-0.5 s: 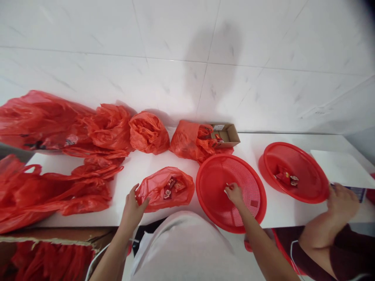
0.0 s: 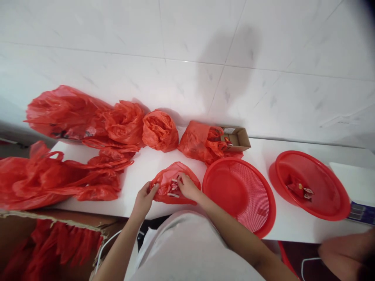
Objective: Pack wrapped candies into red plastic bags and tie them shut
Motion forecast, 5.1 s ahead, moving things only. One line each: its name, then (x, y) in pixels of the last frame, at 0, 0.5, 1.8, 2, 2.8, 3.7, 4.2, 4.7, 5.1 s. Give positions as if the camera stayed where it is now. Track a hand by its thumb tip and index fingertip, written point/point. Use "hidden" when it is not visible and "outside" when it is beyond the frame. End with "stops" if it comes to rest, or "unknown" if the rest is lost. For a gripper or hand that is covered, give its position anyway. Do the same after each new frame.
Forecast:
red plastic bag: (175, 184) (175, 193) (180, 210) (182, 207) (169, 197) (175, 202) (178, 192) (180, 210) (179, 216)
left hand: (159, 184)/(159, 188) (152, 200)/(147, 204) (182, 213)/(183, 194) unknown
right hand: (178, 181)/(177, 182) (201, 184)/(196, 180) (171, 210)/(172, 206) (174, 201)/(171, 199) (181, 204)/(178, 205) (190, 189)/(190, 196) (196, 184)/(195, 179) (191, 201)/(191, 197) (194, 211)/(194, 208)

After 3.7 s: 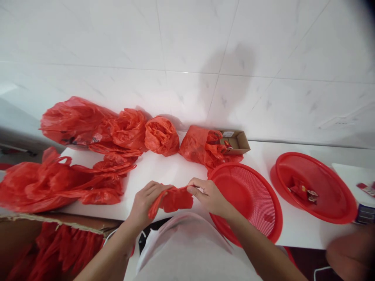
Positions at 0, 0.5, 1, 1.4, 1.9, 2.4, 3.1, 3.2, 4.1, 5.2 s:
red plastic bag: (175, 200) (178, 192) (180, 209) (179, 217) (180, 218) (171, 223) (135, 246) (111, 250) (60, 276) hidden
small tied red candy bag: (102, 196) (102, 196) (102, 196) (102, 196) (102, 196) (102, 196) (102, 196) (102, 196) hidden (79, 193)
left hand: (165, 196)/(173, 186) (170, 202)/(178, 199) (169, 203)/(175, 198) (168, 214)/(173, 219) (170, 212)/(173, 218) (144, 227)/(149, 234) (138, 238)/(138, 242) (114, 238)/(113, 247) (64, 267)/(62, 267) (84, 199)/(88, 199)
right hand: (189, 187)/(189, 194) (195, 184)/(194, 180) (190, 201)/(191, 197) (194, 211)/(195, 208) (194, 210)/(197, 211) (198, 206)/(207, 214) (150, 221)/(157, 219) (144, 216)/(148, 211) (113, 219)/(115, 221) (100, 228)/(112, 222)

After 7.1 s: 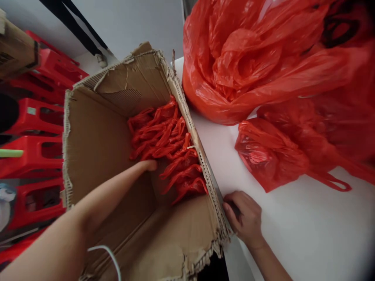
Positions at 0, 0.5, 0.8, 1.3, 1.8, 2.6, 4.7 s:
small tied red candy bag: (268, 156) (294, 156) (324, 157) (147, 166) (156, 161) hidden hidden
small tied red candy bag: (299, 129) (299, 129) (299, 129) (299, 129) (299, 129) (307, 137) (166, 169)

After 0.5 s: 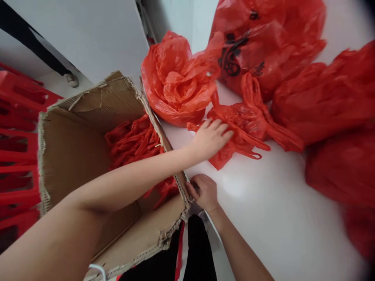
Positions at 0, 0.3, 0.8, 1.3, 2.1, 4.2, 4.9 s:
small tied red candy bag: (226, 142) (230, 138) (126, 172) (137, 171) hidden hidden hidden
small tied red candy bag: (241, 121) (241, 121) (241, 121) (241, 121) (234, 129) (146, 175) hidden
left hand: (223, 139)/(229, 137) (217, 139)/(214, 132) (119, 173)/(120, 171) (130, 170)/(129, 169) (234, 129)/(239, 125) (154, 178)/(155, 175) (262, 121)/(275, 119)

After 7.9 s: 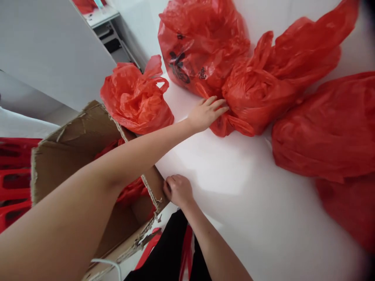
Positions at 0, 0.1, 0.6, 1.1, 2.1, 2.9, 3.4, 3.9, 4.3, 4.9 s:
small tied red candy bag: (224, 123) (223, 123) (122, 186) (141, 204) (132, 203) hidden hidden hidden hidden hidden
left hand: (214, 114)/(226, 109) (218, 117)/(223, 113) (121, 160)/(133, 163) (140, 203)/(141, 203) (137, 208)/(137, 206) outside outside unknown

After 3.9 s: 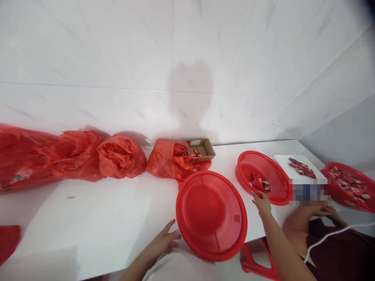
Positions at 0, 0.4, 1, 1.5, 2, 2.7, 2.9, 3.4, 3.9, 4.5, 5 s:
red plastic mesh basket: (212, 216) (233, 191) (253, 165) stops
red plastic mesh basket: (271, 172) (279, 164) (199, 203) (208, 206) (218, 208) stops
red plastic bag: hidden hidden hidden hidden (177, 166) (127, 206) (132, 207) (132, 215) (121, 207) (122, 211) (137, 218)
left hand: (179, 228)/(177, 220) (216, 200)/(211, 194) (150, 218)/(155, 214) (133, 251)/(139, 246) (123, 239)/(128, 233) (111, 209)/(120, 203) (101, 220)/(112, 215) (116, 246)/(127, 237) (109, 230)/(114, 235) (121, 224)/(127, 222) (113, 232)/(112, 224)

